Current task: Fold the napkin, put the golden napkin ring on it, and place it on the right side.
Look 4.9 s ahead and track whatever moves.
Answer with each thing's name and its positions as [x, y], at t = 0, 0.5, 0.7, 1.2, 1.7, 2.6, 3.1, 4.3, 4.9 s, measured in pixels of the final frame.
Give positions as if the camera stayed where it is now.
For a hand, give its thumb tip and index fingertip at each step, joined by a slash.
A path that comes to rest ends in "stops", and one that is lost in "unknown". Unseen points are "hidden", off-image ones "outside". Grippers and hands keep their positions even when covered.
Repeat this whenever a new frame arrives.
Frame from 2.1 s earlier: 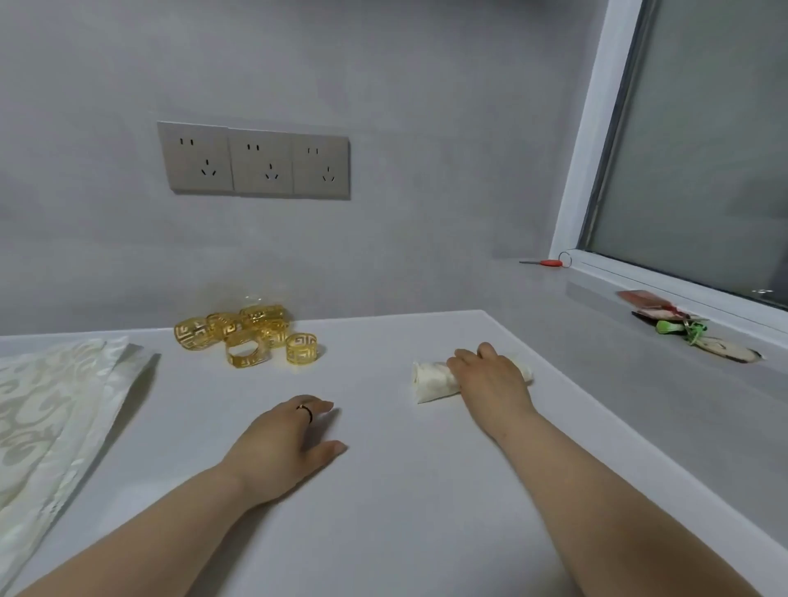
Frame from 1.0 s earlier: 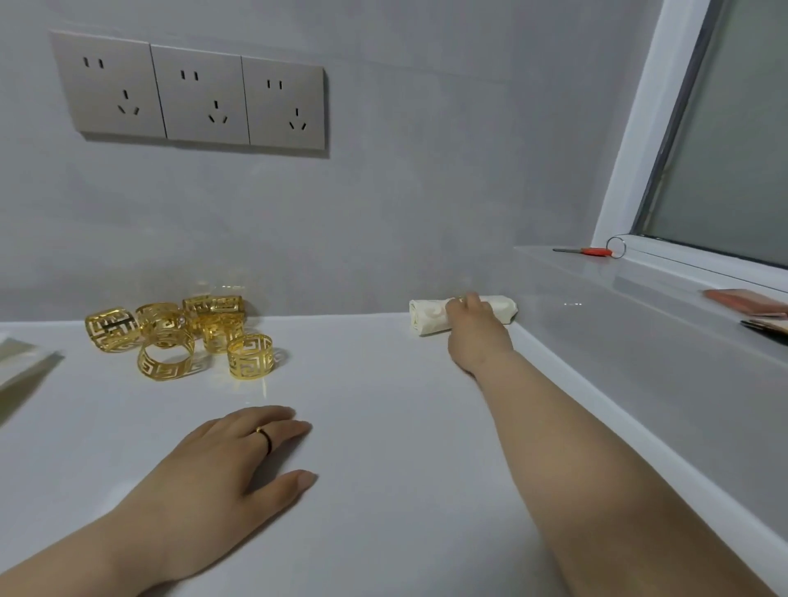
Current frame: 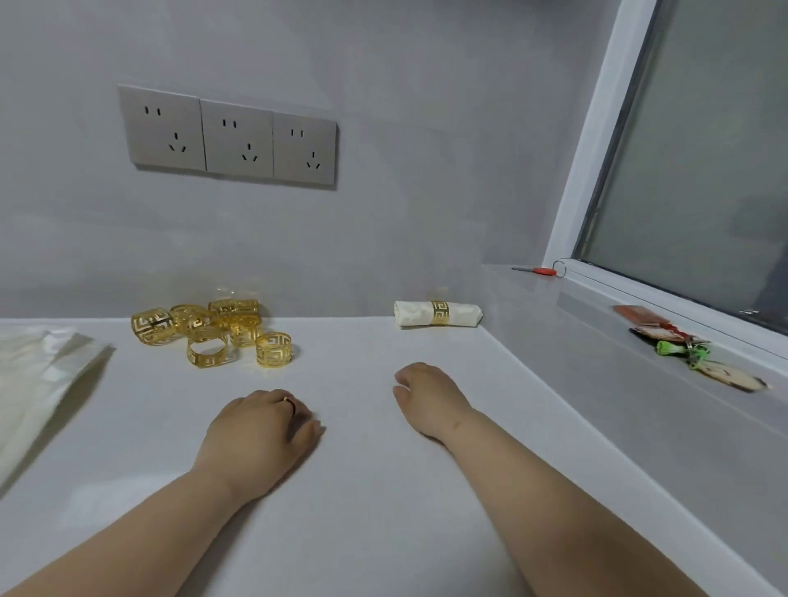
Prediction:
cream patterned napkin: [34, 388] [34, 388] [34, 388] [34, 388] outside outside outside [152, 580] [296, 545]
left hand: [329, 416]/[322, 399] outside unknown
right hand: [400, 383]/[400, 381] outside/[84, 587] outside unknown

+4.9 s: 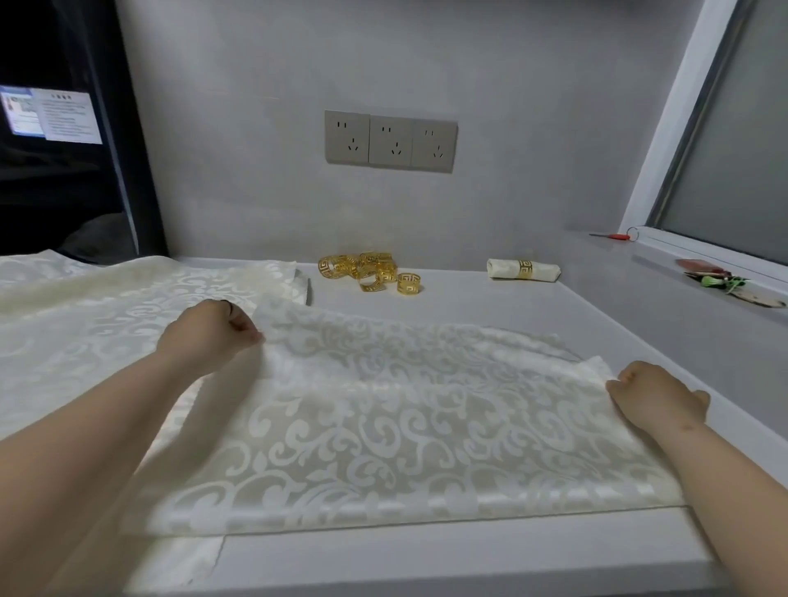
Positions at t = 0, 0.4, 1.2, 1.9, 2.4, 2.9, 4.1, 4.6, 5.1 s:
cream patterned napkin: [412, 425] [447, 410] [444, 406] [489, 405] [463, 416] [458, 411] [443, 399] [435, 392] [473, 424]
left hand: [258, 334]/[252, 340] [308, 329]/[301, 312] [358, 450]/[385, 400] [376, 487]/[371, 404] [347, 446]/[335, 400] [344, 463]/[340, 408] [453, 448]/[440, 396] [444, 448]/[442, 396] [366, 412]/[368, 318]
right hand: [624, 376]/[621, 392] [625, 380]/[631, 362] [464, 366]/[468, 377] [401, 410]/[390, 381] [572, 421]/[564, 387] [528, 380]/[522, 374] [463, 326]/[461, 318] [473, 310]/[469, 315] [488, 357]/[494, 370]

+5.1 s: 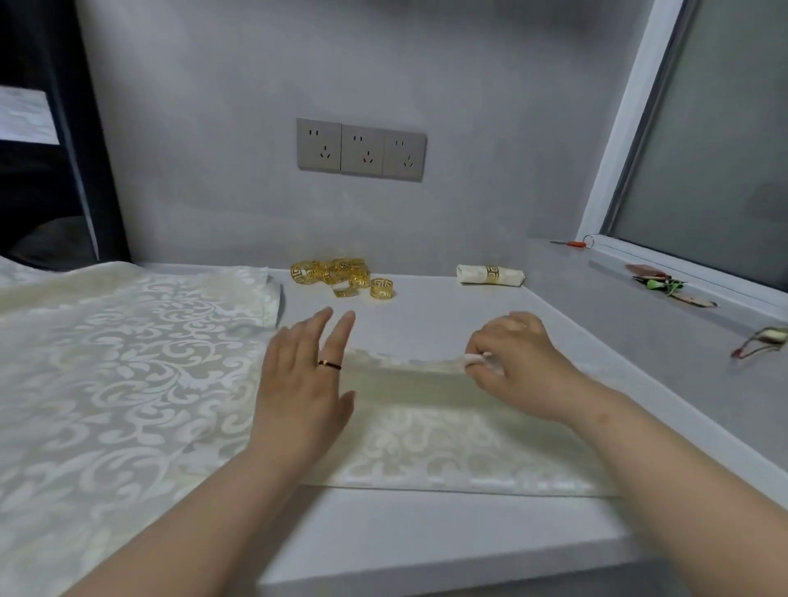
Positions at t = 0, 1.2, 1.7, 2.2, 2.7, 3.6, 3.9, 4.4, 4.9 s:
cream patterned napkin: [443, 418] [446, 433] [459, 438] [431, 435] [424, 432] [410, 438] [332, 437] [395, 409] [452, 436]
left hand: [342, 413]/[342, 322] [395, 386]/[388, 353] [387, 400]/[389, 368] [321, 388]/[322, 357] [288, 383]/[280, 376] [224, 384]/[189, 391] unknown
right hand: [457, 356]/[463, 368] [589, 461]/[583, 490] [391, 375]/[393, 357] [506, 398]/[530, 375] [422, 429]/[408, 373] [391, 463]/[396, 391] [305, 470]/[300, 409] [438, 241]/[399, 282] [513, 408]/[516, 411]

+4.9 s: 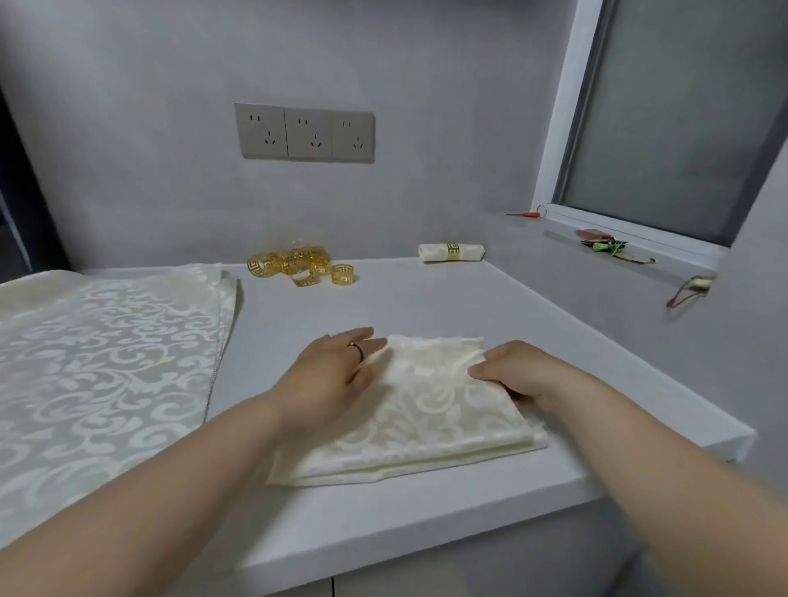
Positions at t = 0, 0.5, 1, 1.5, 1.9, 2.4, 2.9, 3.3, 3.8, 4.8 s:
cream patterned napkin: [412, 409] [415, 412] [423, 411] [393, 415] [394, 420] [424, 402] [375, 431] [366, 438] [365, 434] [365, 414]
left hand: [377, 356]/[384, 340] [361, 380]/[360, 351] [341, 433]/[350, 376] [344, 426]/[340, 372] [331, 437]/[351, 368] [351, 421]/[348, 439] [281, 422]/[355, 382] [280, 581]/[324, 489] [325, 508]/[325, 524] [313, 450]/[320, 444]
right hand: [469, 375]/[472, 378] [478, 377]/[493, 380] [370, 403]/[373, 370] [442, 361]/[438, 320] [400, 368]/[407, 345] [469, 357]/[486, 379] [437, 433]/[469, 448] [415, 542]/[403, 468] [453, 488]/[432, 464] [436, 423]/[450, 415]

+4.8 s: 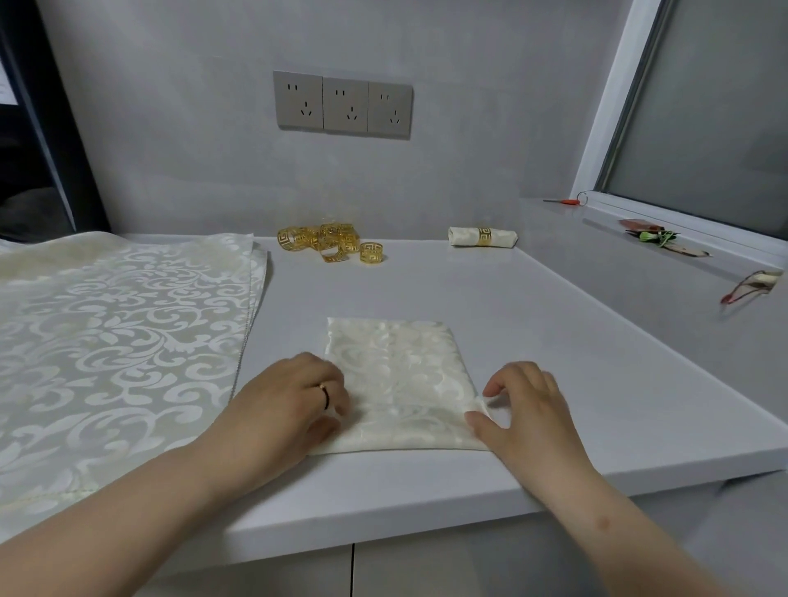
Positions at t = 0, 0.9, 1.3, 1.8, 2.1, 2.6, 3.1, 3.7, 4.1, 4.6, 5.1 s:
cream patterned napkin: [394, 388] [363, 399] [358, 400] [355, 395] [353, 390] [348, 388] [349, 386] [344, 405] [380, 397] [381, 396] [371, 390]
left hand: [341, 419]/[348, 414] [270, 449]/[311, 430] [290, 402]/[270, 430] [304, 404]/[302, 420] [285, 441]/[301, 419] [287, 365]/[282, 353] [315, 417]/[307, 397] [301, 365]/[296, 366] [370, 419]/[376, 407] [372, 415]/[376, 416] [373, 405]/[389, 376]
right hand: [465, 404]/[480, 397] [455, 446]/[427, 442] [434, 390]/[430, 404] [428, 385]/[424, 393] [425, 413]/[407, 384] [423, 369]/[425, 365] [394, 398]/[386, 352] [394, 374]/[389, 387] [394, 359]/[401, 359] [406, 393]/[401, 398] [399, 388]/[395, 377]

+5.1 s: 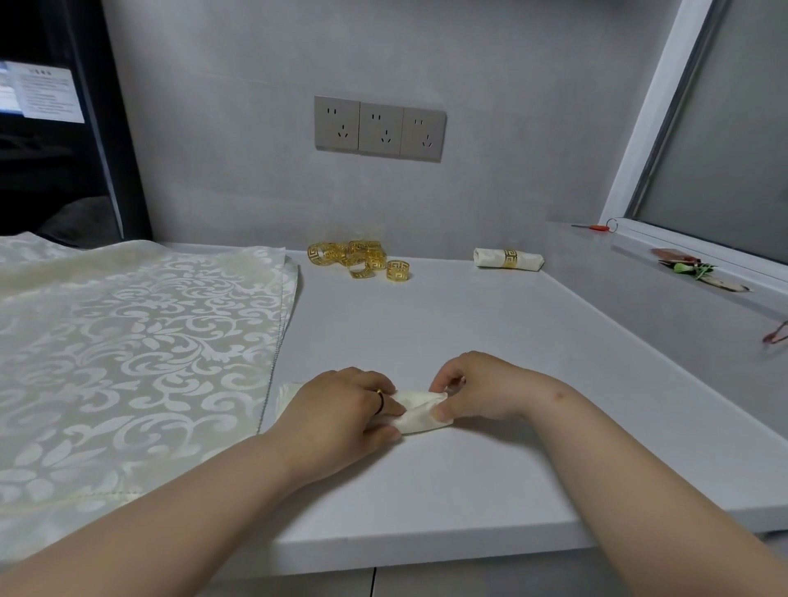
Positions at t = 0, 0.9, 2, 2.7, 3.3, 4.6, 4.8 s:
cream patterned napkin: [400, 411] [325, 353] [317, 347] [319, 340] [318, 350] [355, 353] [354, 355]
golden napkin ring: [398, 271] [398, 271] [407, 303] [390, 322] [372, 331] [370, 354] [372, 353]
left hand: [406, 428]/[417, 397] [387, 334]/[387, 319] [369, 330]/[364, 321] [381, 330]/[377, 322] [398, 353]/[378, 305] [369, 382]/[366, 312] [324, 381]/[334, 320]
right hand: [427, 410]/[423, 398] [423, 304]/[423, 305] [401, 301]/[409, 291] [383, 324]/[388, 304] [373, 327]/[378, 317] [402, 359]/[397, 334] [397, 367]/[394, 321]

